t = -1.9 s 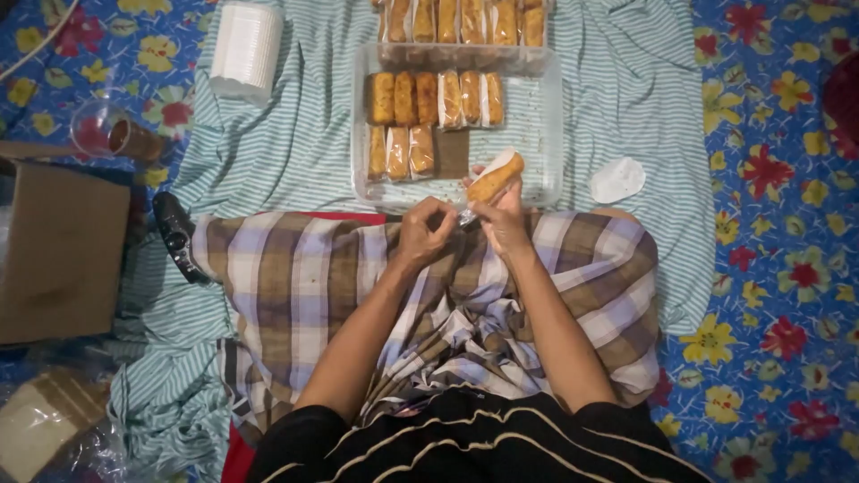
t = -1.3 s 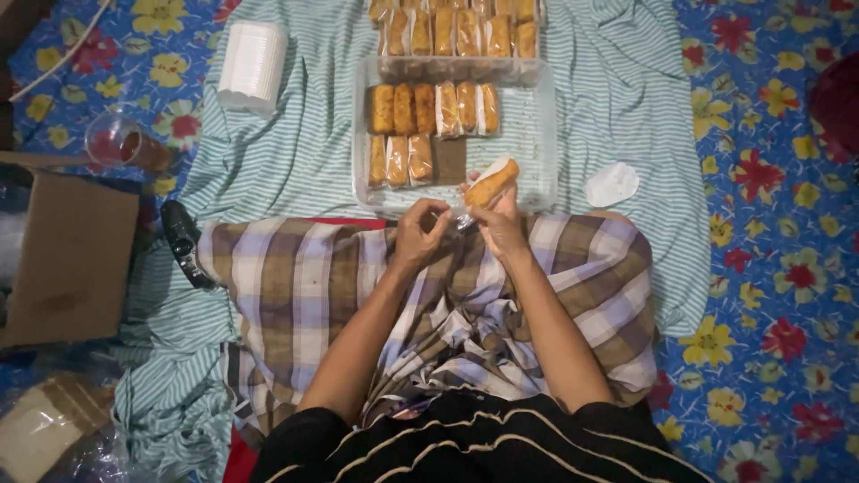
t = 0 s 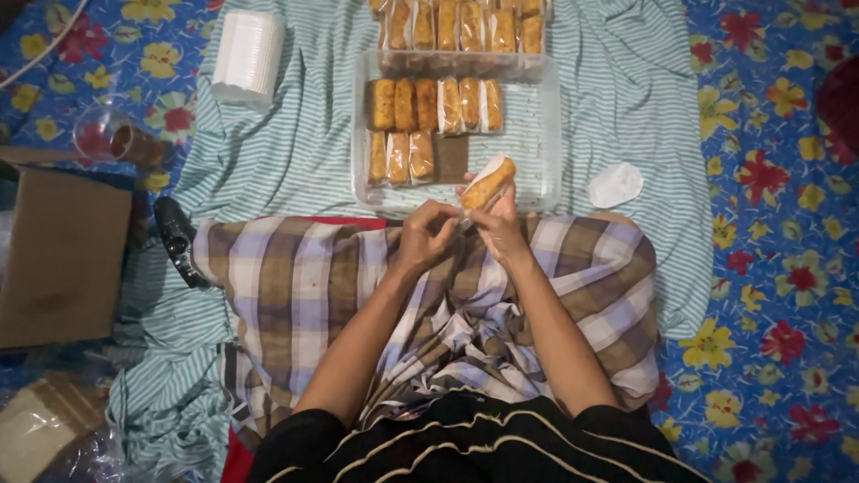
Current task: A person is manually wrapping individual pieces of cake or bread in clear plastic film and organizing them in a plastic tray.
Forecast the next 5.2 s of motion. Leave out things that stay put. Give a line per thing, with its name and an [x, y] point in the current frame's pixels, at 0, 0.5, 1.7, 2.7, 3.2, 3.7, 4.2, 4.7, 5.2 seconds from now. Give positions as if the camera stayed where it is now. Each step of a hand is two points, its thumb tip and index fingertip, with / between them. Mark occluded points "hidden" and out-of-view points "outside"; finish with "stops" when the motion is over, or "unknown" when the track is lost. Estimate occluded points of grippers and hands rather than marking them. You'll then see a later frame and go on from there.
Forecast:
golden pastry in clear plastic wrapper: [487, 182] [487, 184] [482, 186] [493, 185] [492, 184] [483, 187] [475, 200] [463, 208] [460, 205]
left hand: [457, 218]/[457, 211] [470, 231]/[462, 211] [461, 215]/[454, 216] [435, 205]/[437, 197] [451, 210]/[446, 189] [457, 216]/[456, 207] [455, 218]/[454, 221] [451, 217]/[448, 211] [440, 200]/[437, 195]
right hand: [462, 215]/[498, 175] [489, 200]/[503, 178] [460, 220]/[495, 179] [469, 217]/[503, 176] [467, 217]/[502, 175] [479, 192]/[491, 177] [476, 194]/[470, 182] [465, 205]/[461, 187] [456, 204]/[455, 189]

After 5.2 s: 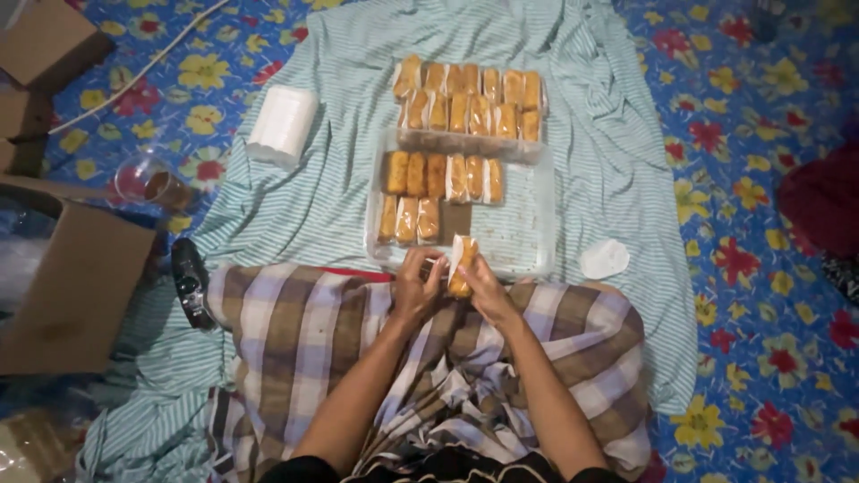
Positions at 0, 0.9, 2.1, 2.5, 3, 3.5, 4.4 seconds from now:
golden pastry in clear plastic wrapper: [462, 266] [481, 256] [485, 264] [487, 268] [481, 267] [477, 269] [492, 253]
left hand: [444, 259]/[442, 255] [462, 299]/[458, 298] [464, 315]/[442, 320] [464, 313]/[449, 316] [464, 313]/[450, 312] [468, 310]/[444, 308] [453, 268]/[453, 266]
right hand: [458, 265]/[457, 251] [475, 253]/[480, 243] [479, 256]/[485, 251] [482, 261]/[489, 255] [476, 259]/[481, 252] [470, 260]/[476, 254] [491, 245]/[493, 240]

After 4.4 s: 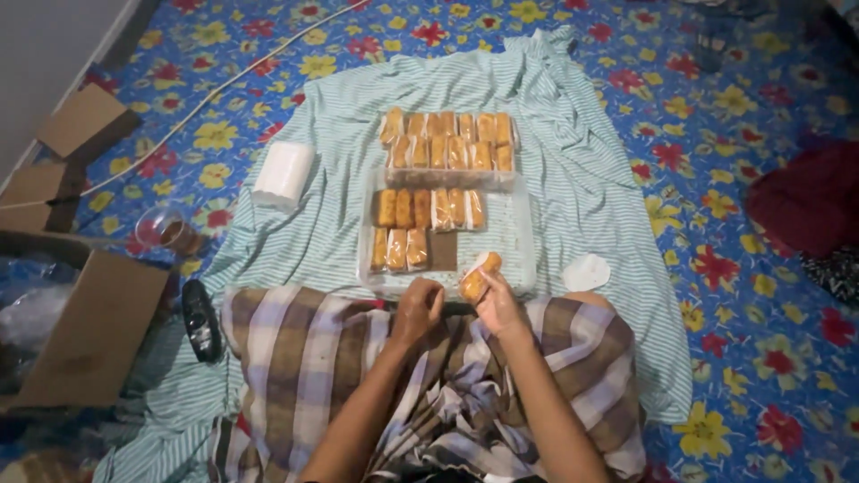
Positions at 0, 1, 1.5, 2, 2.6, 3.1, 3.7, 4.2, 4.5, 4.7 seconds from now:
golden pastry in clear plastic wrapper: [479, 276] [473, 252] [476, 254] [480, 257] [480, 259] [477, 256] [476, 254] [479, 258] stops
left hand: [441, 291]/[441, 289] [432, 262]/[428, 265] [441, 276]/[438, 271] [442, 293]/[445, 289] [443, 297]/[442, 298] [455, 289]/[446, 288] [453, 286]/[447, 271] [449, 281]/[440, 284] [438, 274]/[435, 268] [439, 273]/[437, 261]
right hand: [477, 269]/[479, 265] [483, 242]/[469, 241] [485, 244]/[471, 246] [488, 246]/[476, 246] [489, 248]/[477, 250] [485, 246]/[473, 247] [484, 244]/[472, 243] [486, 247]/[477, 248] stops

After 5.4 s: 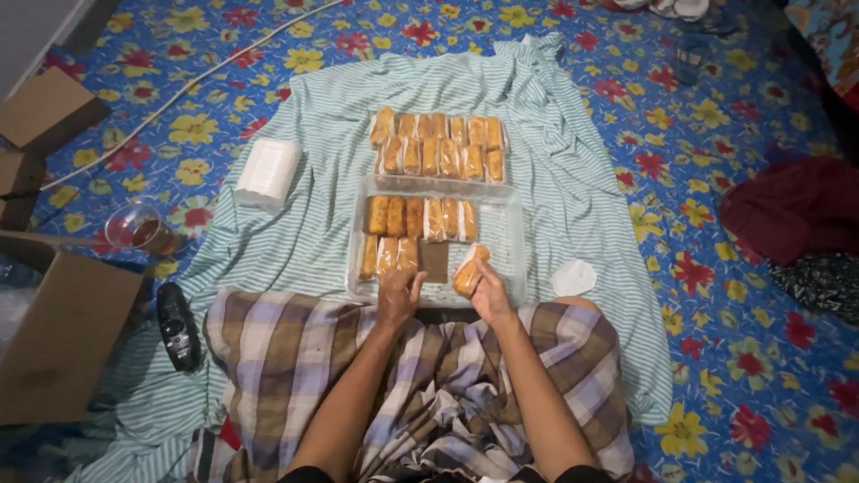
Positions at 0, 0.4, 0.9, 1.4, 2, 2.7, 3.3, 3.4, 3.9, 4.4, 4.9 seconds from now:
golden pastry in clear plastic wrapper: [470, 270] [467, 267] [469, 267] [469, 269] [463, 270] [459, 270] [453, 271] [453, 273] [448, 280] [445, 290] [446, 296]
left hand: [426, 274]/[419, 278] [420, 273]/[427, 266] [443, 283]/[434, 272] [426, 276]/[422, 276] [420, 271]/[422, 272] [425, 276]/[425, 274] [422, 282]/[444, 258] [422, 278]/[443, 257] [427, 277]/[436, 253] [434, 280]/[434, 274] [432, 279]/[434, 274]
right hand: [477, 258]/[472, 262] [476, 257]/[471, 259] [475, 257]/[471, 259] [476, 259]/[471, 260] [467, 260]/[470, 267] [466, 261]/[458, 258] [446, 283]/[450, 257] [445, 283]/[449, 256] [438, 293]/[440, 268] [432, 309]/[431, 287] [432, 313]/[429, 291]

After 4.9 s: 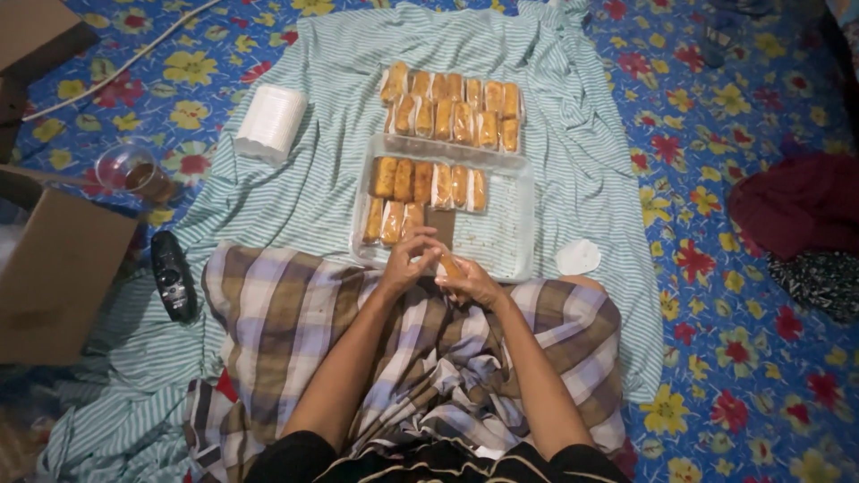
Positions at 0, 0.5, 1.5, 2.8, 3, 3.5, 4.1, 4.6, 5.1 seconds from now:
left hand: [438, 249]/[441, 244] [437, 238]/[442, 236] [438, 245]/[440, 243] [429, 231]/[431, 227] [424, 229]/[429, 227] [431, 236]/[431, 232] [435, 242]/[434, 230] [418, 232]/[420, 230] [433, 237]/[433, 229]
right hand: [436, 284]/[434, 261] [434, 281]/[435, 263] [437, 278]/[429, 265] [444, 264]/[430, 257] [455, 248]/[440, 244] [460, 247]/[439, 247] [466, 247]/[439, 250] [465, 248]/[439, 251] [466, 243]/[442, 242]

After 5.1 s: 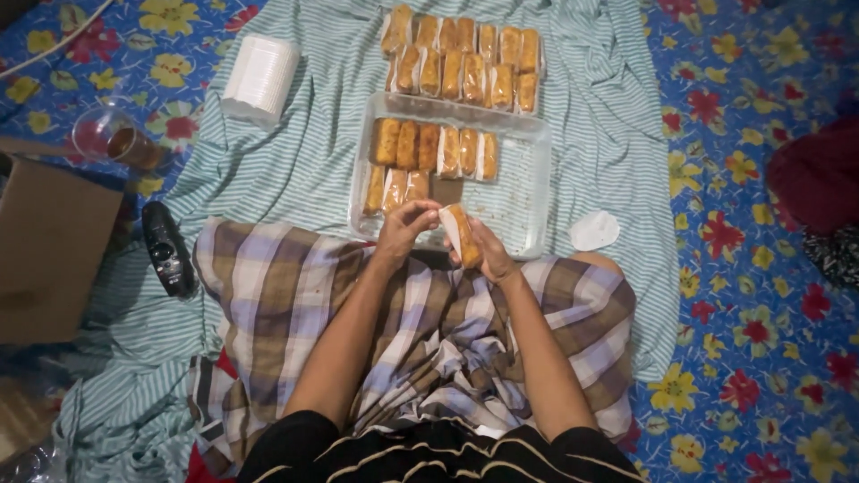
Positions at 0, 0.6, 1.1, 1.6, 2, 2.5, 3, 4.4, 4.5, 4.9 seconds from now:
golden pastry in clear plastic wrapper: [459, 235] [460, 232] [475, 207] [457, 208] [448, 208] [439, 200] stops
left hand: [438, 212]/[438, 203] [415, 197]/[417, 197] [392, 189]/[392, 188] [398, 188]/[399, 187] [403, 188]/[404, 186] [401, 187]/[402, 187] [402, 187]/[401, 184] [391, 208]/[435, 174] [475, 256]/[485, 199] [443, 179]/[424, 161]
right hand: [473, 219]/[448, 217] [473, 220]/[451, 215] [473, 211]/[476, 193] [456, 213]/[463, 200] [458, 208]/[460, 199] [432, 224]/[455, 188] [431, 228]/[449, 186] [462, 203]/[464, 176] [476, 218]/[480, 189] [487, 179]/[471, 146]

